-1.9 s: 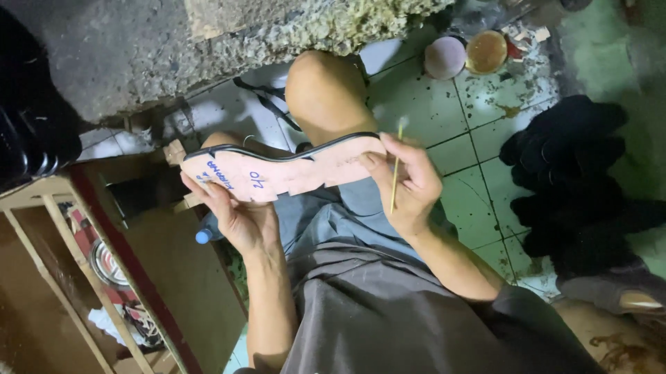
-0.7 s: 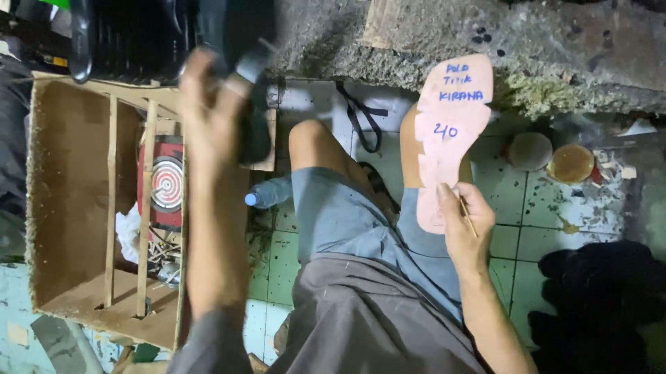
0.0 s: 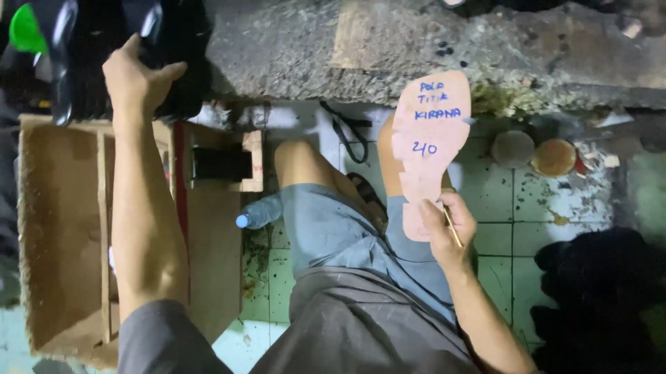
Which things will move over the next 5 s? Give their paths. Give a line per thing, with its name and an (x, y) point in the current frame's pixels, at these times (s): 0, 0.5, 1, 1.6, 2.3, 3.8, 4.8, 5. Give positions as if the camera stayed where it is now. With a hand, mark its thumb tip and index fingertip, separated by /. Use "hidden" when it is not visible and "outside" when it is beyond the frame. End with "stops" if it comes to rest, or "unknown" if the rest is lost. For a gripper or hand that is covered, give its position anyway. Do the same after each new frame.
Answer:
pink notched sole template: (429, 154) (437, 175) (444, 172) (399, 176) (386, 178) (373, 202) (398, 205) (401, 190)
thin yellow marking pen: (452, 225) (449, 227) (459, 221) (424, 210) (438, 226) (452, 242) (429, 205) (482, 213)
glossy black sandal sole: hidden hidden outside (364, 136) (369, 188) (363, 190) (391, 201) (404, 178)
left hand: (182, 64)/(155, 58) outside (365, 1)/outside (396, 199)/(384, 166) (384, 169)/(357, 154) (370, 187)/(362, 177) (384, 209)/(373, 214) (386, 202)/(394, 184)
right hand: (425, 207)/(429, 204) (430, 199)/(427, 201) (445, 196)/(436, 192) (406, 208)/(407, 186) (403, 226)/(436, 194) (451, 239)/(446, 238) (415, 192)/(412, 197) (440, 197)/(434, 190)

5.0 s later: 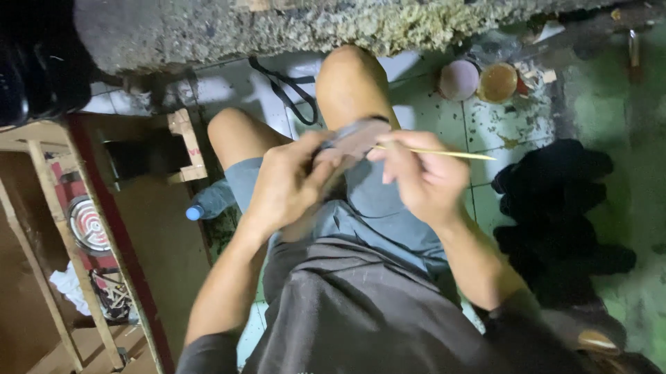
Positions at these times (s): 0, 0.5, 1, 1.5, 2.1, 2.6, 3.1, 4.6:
pink notched sole template: (349, 145) (335, 181) (334, 180) (334, 142) (323, 143) (317, 161) (311, 139) (312, 154)
thin yellow marking pen: (435, 153) (400, 153) (427, 130) (449, 138) (427, 173) (393, 134) (414, 148) (403, 106)
glossy black sandal sole: (349, 131) (330, 153) (345, 164) (329, 124) (319, 123) (318, 149) (304, 118) (316, 140)
left hand: (335, 161)/(340, 140) (322, 170)/(304, 159) (315, 166)/(303, 154) (316, 149)/(290, 147) (300, 150)/(280, 149) (310, 161)/(299, 151) (287, 144)/(273, 146) (306, 153)/(304, 153)
right hand: (389, 144)/(381, 138) (363, 143)/(355, 145) (401, 125)/(381, 130) (419, 137)/(432, 122) (407, 142)/(413, 128) (366, 131)/(362, 126) (387, 138)/(394, 116) (371, 127)/(371, 137)

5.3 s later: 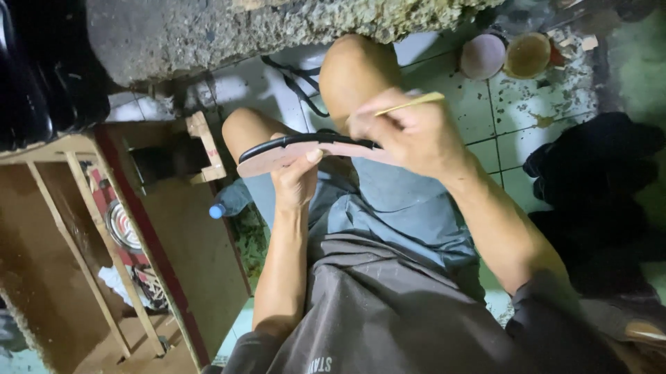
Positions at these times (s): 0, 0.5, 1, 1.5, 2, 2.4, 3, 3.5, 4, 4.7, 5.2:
pink notched sole template: (317, 152) (315, 152) (319, 150) (320, 138) (320, 136) (320, 135) (345, 90) (345, 92) (381, 85) (349, 100) (347, 102)
thin yellow marking pen: (401, 106) (369, 101) (377, 76) (388, 187) (387, 185) (407, 182) (403, 154) (403, 157) (420, 154) (402, 159) (399, 155)
glossy black sandal sole: (317, 138) (313, 138) (321, 135) (332, 152) (333, 152) (312, 116) (205, 58) outside (89, 8) stops
left hand: (318, 152)/(303, 148) (321, 152)/(299, 148) (324, 151)/(300, 147) (314, 140)/(293, 144) (312, 137)/(292, 143) (317, 136)/(293, 135) (222, 86)/(189, 62) (114, 14)/outside outside outside (32, 61)/outside
right hand: (352, 113)/(349, 112) (337, 115)/(336, 122) (351, 95)/(354, 112) (363, 158)/(372, 171) (365, 153)/(373, 171) (368, 156)/(373, 159) (373, 131)/(379, 130) (374, 131)/(380, 128) (396, 129)/(400, 125) (374, 136)/(379, 131) (370, 136)/(376, 129)

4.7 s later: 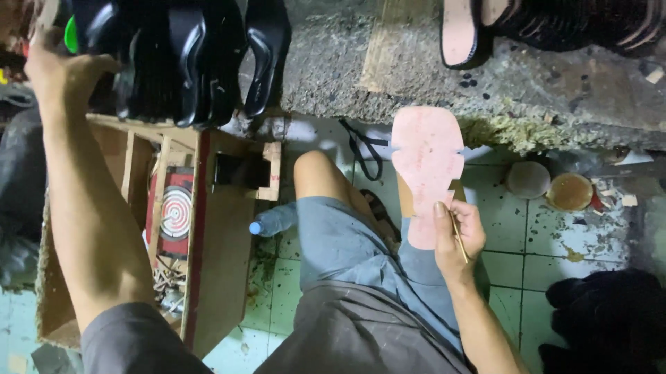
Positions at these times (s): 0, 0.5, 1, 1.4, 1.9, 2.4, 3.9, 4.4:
pink notched sole template: (428, 175) (425, 175) (458, 163) (471, 173) (443, 184) (423, 211) (400, 209) (400, 215)
thin yellow marking pen: (458, 237) (457, 233) (471, 231) (483, 236) (463, 227) (470, 247) (465, 262) (472, 229)
glossy black sandal sole: (460, 31) (460, 31) (460, 31) outside (420, 163) (411, 172) (400, 202) (422, 215)
left hand: (122, 62)/(70, 26) (204, 68)/(163, 42) (354, 51)/(353, 30) (433, 51)/(430, 31) (413, 244)/(408, 218) (423, 206)/(399, 177) (405, 184)/(392, 176) (405, 224)/(401, 219)
right hand: (440, 210)/(443, 207) (436, 209)/(441, 205) (460, 202)/(462, 199) (473, 207)/(473, 204) (448, 210)/(457, 194) (445, 232)/(459, 206) (470, 271)/(464, 251) (453, 218)/(444, 220)

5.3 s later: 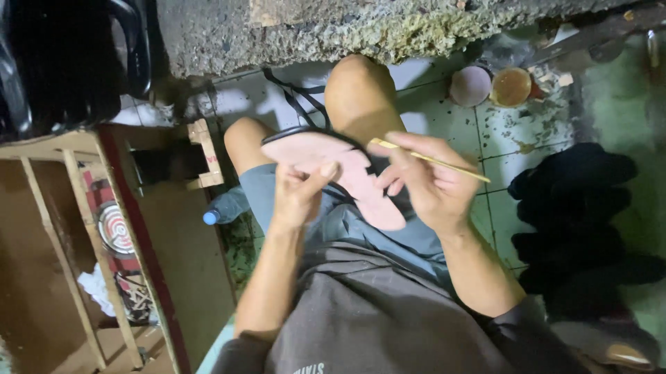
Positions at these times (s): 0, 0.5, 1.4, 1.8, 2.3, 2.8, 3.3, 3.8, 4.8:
pink notched sole template: (338, 175) (342, 184) (348, 147) (342, 148) (334, 156) (332, 155) (327, 157) (326, 156) (318, 143)
thin yellow marking pen: (432, 161) (398, 163) (472, 154) (444, 167) (464, 127) (397, 116) (375, 107) (362, 98) (437, 113)
glossy black sandal sole: (338, 142) (333, 164) (341, 128) (334, 128) (336, 142) (334, 140) (325, 144) (327, 142) (311, 123)
left hand: (336, 166)/(327, 152) (338, 176)/(338, 175) (325, 151)/(304, 149) (318, 151)/(300, 151) (307, 156)/(299, 151) (313, 152)/(313, 152) (305, 158)/(300, 152) (313, 160)/(287, 157) (293, 149)/(269, 145)
right hand: (398, 152)/(390, 139) (361, 156)/(357, 155) (426, 141)/(447, 125) (417, 142)/(429, 132) (426, 118)/(422, 114) (375, 129)/(375, 140) (350, 130)/(350, 130) (338, 114)/(335, 121) (411, 125)/(423, 102)

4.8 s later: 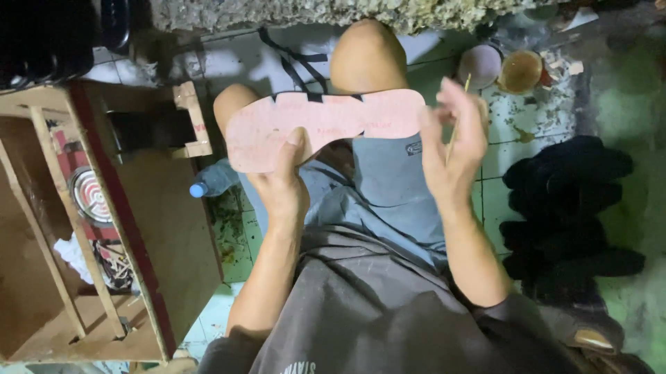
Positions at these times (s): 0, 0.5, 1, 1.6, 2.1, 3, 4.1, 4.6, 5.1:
pink notched sole template: (323, 122) (328, 120) (316, 125) (316, 126) (318, 125) (353, 83) (380, 77) (395, 79) (360, 87)
thin yellow marking pen: (462, 99) (437, 129) (415, 151) (387, 179) (384, 176) (415, 135) (423, 143) (434, 140) (408, 122)
glossy black sandal sole: (316, 99) (321, 98) (310, 106) (332, 143) (334, 142) (277, 101) outside stops
left hand: (295, 127)/(267, 121) (326, 121)/(314, 121) (313, 124)/(303, 125) (319, 131)/(299, 130) (320, 130)/(297, 130) (282, 121)/(254, 90) outside outside (342, 155)/(340, 135)
right hand: (431, 109)/(447, 84) (405, 115)/(424, 104) (433, 127)/(441, 96) (366, 153)/(372, 166) (367, 149)/(375, 166) (380, 114)/(384, 110) (400, 117)/(405, 115) (411, 111)/(415, 109) (387, 122)/(394, 106)

